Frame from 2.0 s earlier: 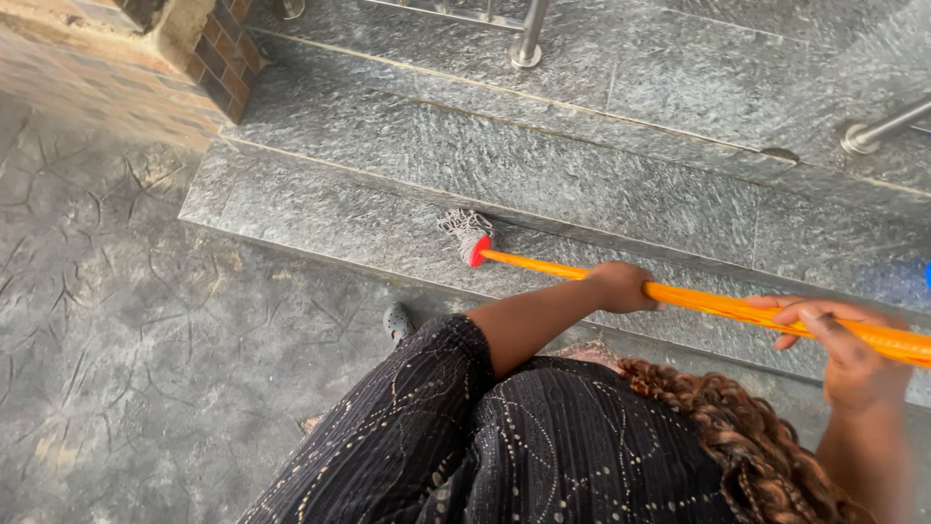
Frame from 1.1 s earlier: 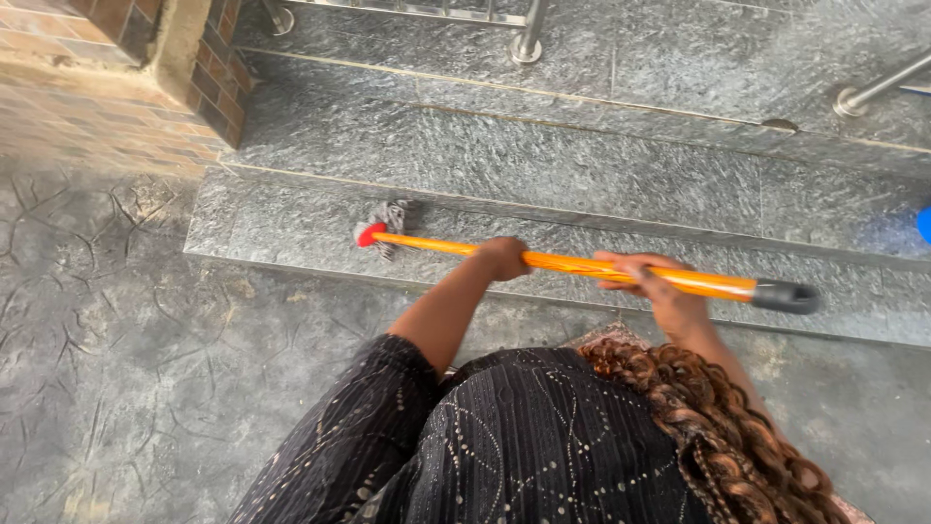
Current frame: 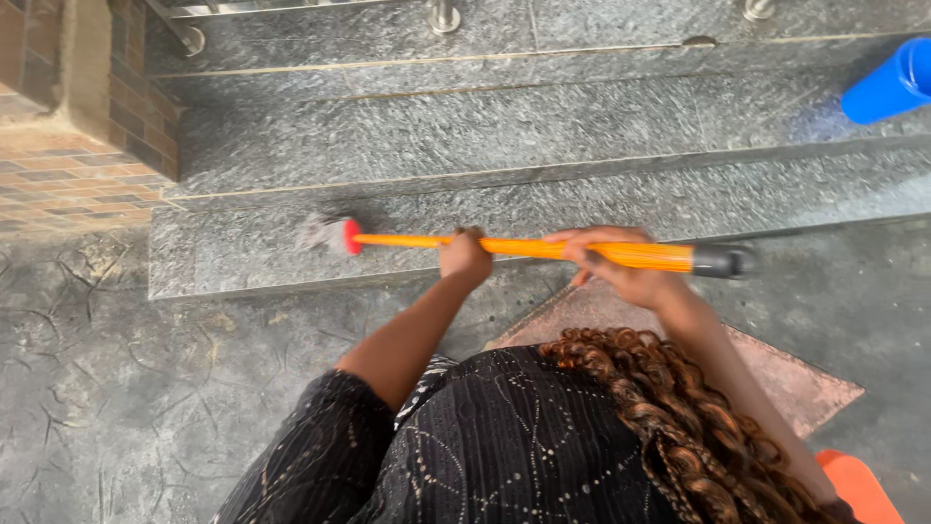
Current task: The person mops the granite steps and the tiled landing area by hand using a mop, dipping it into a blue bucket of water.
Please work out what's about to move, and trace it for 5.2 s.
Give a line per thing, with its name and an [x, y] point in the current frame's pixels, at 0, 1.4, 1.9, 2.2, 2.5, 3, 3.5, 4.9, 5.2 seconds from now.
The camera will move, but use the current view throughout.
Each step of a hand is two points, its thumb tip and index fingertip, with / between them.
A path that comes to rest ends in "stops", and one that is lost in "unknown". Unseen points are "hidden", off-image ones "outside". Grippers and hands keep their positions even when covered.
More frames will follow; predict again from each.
string mop with orange handle: [509, 247] [571, 267] [466, 268] [447, 278] [511, 276] [712, 286] [755, 310] [804, 216] [819, 208]
left hand: [484, 248]/[481, 241] [552, 282]/[535, 273] [459, 282]/[445, 272] [432, 283]/[427, 268] [486, 279]/[482, 256] [674, 283]/[670, 267] [704, 304]/[701, 290] [758, 232]/[751, 233] [772, 228]/[760, 226]
right hand: [572, 252]/[553, 245] [671, 269]/[647, 283] [537, 276]/[522, 279] [514, 292]/[504, 288] [595, 281]/[576, 284] [817, 315]/[801, 316] [855, 345]/[844, 336] [884, 197]/[889, 219] [911, 183]/[914, 206]

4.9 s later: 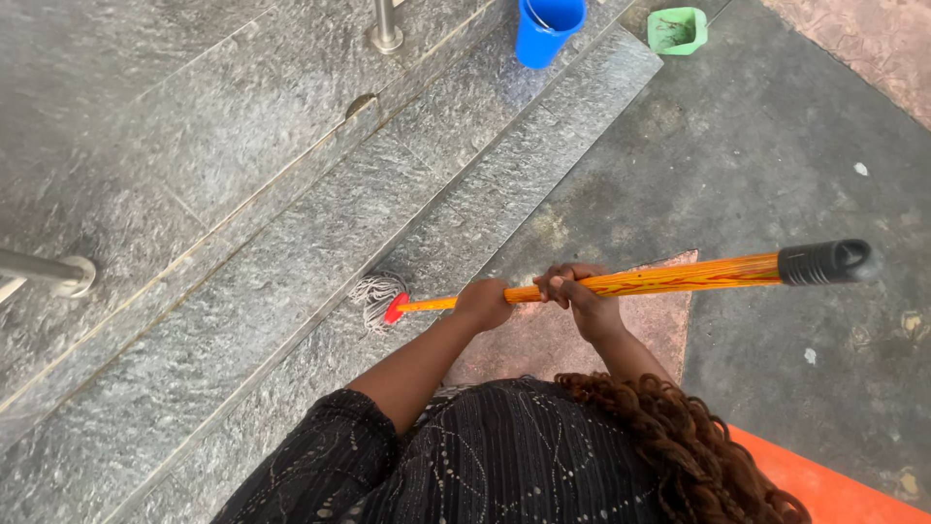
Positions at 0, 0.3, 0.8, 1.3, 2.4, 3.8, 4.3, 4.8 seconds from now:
string mop with orange handle: [524, 294] [533, 266] [543, 223] [531, 217] [533, 153] [681, 17] outside [545, 39]
left hand: [510, 302]/[508, 301] [521, 280]/[513, 278] [522, 249]/[509, 245] [503, 244]/[492, 244] [499, 198]/[478, 204] [661, 55]/[629, 74] [593, 21]/[572, 28] [505, 80]/[482, 90]
right hand: [555, 279]/[571, 301] [569, 239]/[585, 259] [574, 189]/[574, 203] [585, 177]/[577, 184] [624, 36]/[635, 51] outside outside outside

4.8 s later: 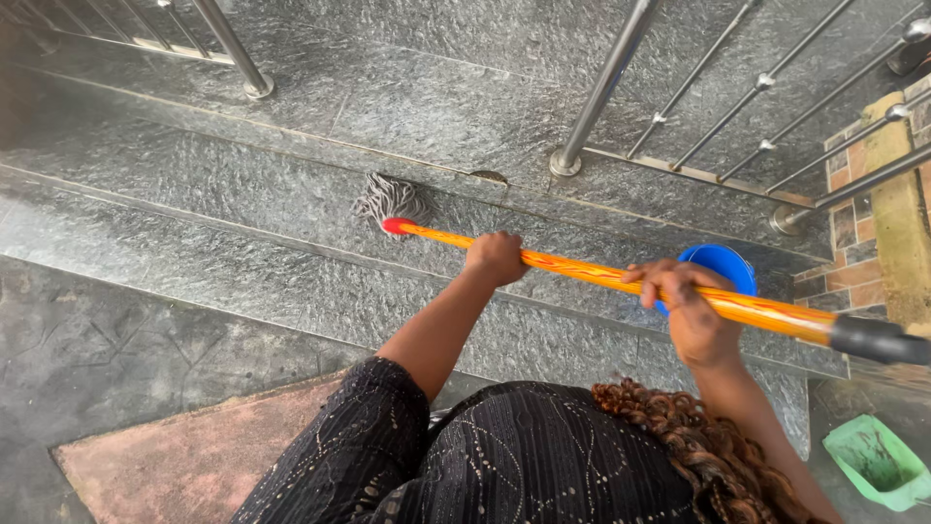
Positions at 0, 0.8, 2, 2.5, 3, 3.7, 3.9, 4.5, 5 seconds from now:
string mop with orange handle: [547, 262] [559, 271] [531, 280] [444, 246] [374, 230] [348, 193] [307, 173] [83, 108] [95, 111]
left hand: [530, 262]/[514, 249] [550, 274]/[534, 251] [525, 283]/[513, 269] [447, 259]/[450, 233] [390, 237]/[375, 216] [356, 201]/[346, 197] [320, 183]/[313, 182] [126, 138]/[100, 106] [138, 143]/[115, 108]
right hand: [680, 284]/[663, 295] [683, 298]/[653, 301] [646, 304]/[627, 319] [483, 261]/[474, 272] [383, 248]/[381, 253] [374, 201]/[379, 208] [318, 172]/[323, 184] [68, 102]/[68, 93] [86, 113]/[87, 105]

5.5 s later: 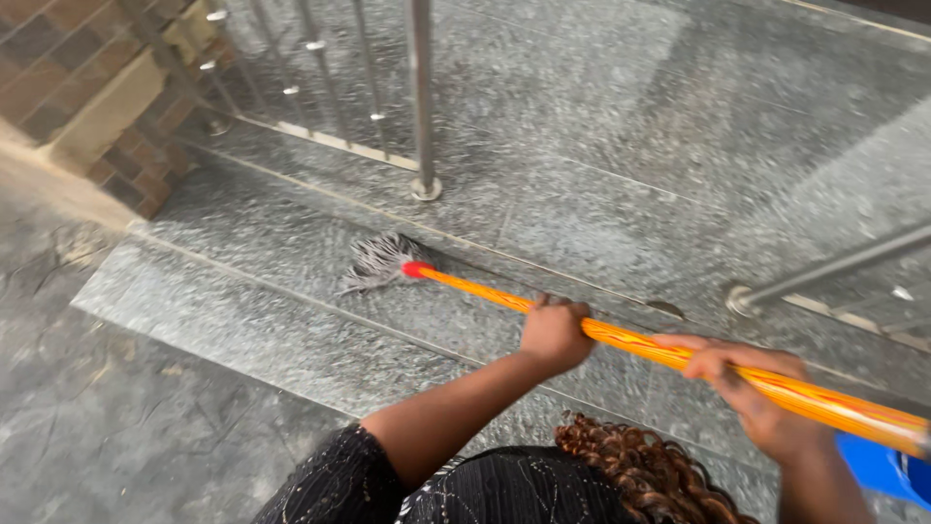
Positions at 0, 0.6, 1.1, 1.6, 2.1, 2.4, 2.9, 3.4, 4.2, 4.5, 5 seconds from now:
string mop with orange handle: [608, 335] [747, 408] [671, 386] [503, 315] [332, 235] [306, 257] [479, 310] [697, 397] [733, 337] [701, 318] [654, 300]
left hand: [589, 330]/[587, 321] [721, 416]/[697, 397] [648, 390]/[633, 375] [491, 312]/[484, 308] [336, 256]/[320, 219] [310, 278]/[291, 238] [449, 318]/[449, 289] [649, 383]/[644, 380] [692, 341]/[680, 306] [671, 311]/[656, 297] [644, 307]/[633, 291]
right hand: [711, 360]/[693, 376] outside/[930, 517] [919, 489]/[879, 508] [634, 368]/[627, 352] [361, 247]/[352, 238] [326, 289]/[319, 274] [599, 345]/[582, 343] outside outside outside/[883, 468] [851, 425]/[813, 460]

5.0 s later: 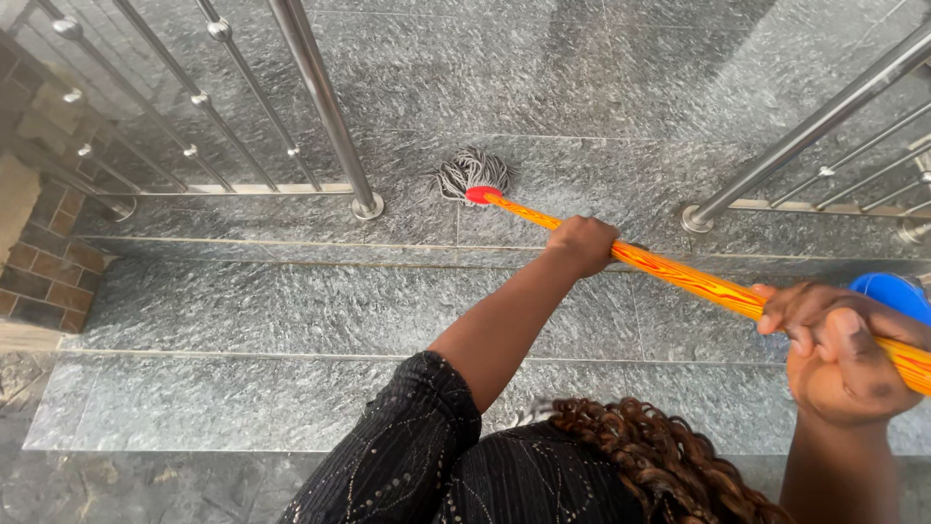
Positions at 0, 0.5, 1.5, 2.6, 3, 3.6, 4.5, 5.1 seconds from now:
string mop with orange handle: [631, 255] [621, 224] [560, 54] outside outside outside outside outside
left hand: [620, 260]/[605, 248] [606, 239]/[592, 227] [538, 110]/[523, 115] [519, 75]/[517, 83] [527, 67]/[520, 67] outside outside outside
right hand: [845, 323]/[820, 362] [829, 258]/[802, 306] outside outside outside outside outside outside

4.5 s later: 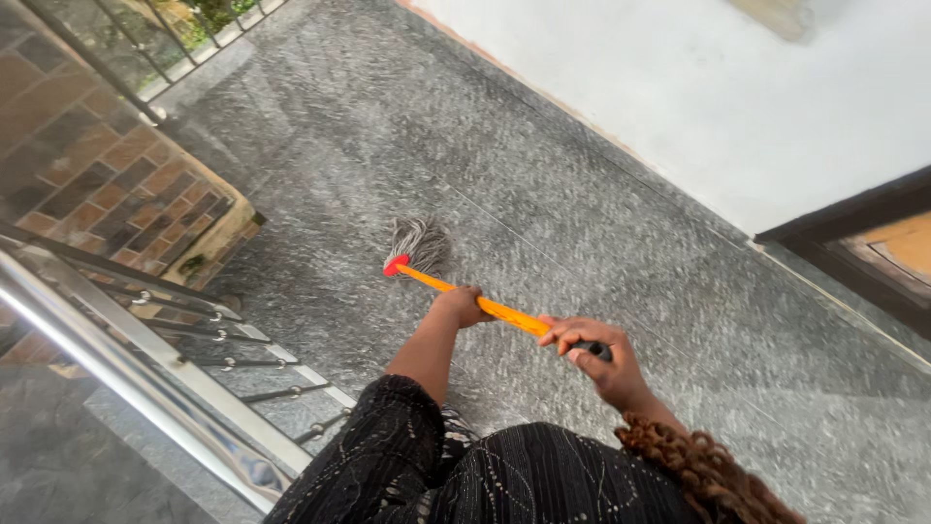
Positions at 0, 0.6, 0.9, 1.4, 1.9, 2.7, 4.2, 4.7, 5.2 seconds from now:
string mop with orange handle: [495, 310] [384, 276] [351, 256] [370, 188] [373, 135] [285, 4] outside outside outside
left hand: [495, 321]/[479, 300] [401, 292]/[378, 281] [372, 280]/[351, 278] [375, 229]/[359, 231] [371, 181]/[367, 183] [309, 57]/[304, 60] outside outside outside
right hand: [571, 354]/[562, 356] [448, 255]/[445, 264] [405, 216]/[400, 224] [419, 115]/[416, 127] [403, 45]/[415, 55] outside outside outside outside

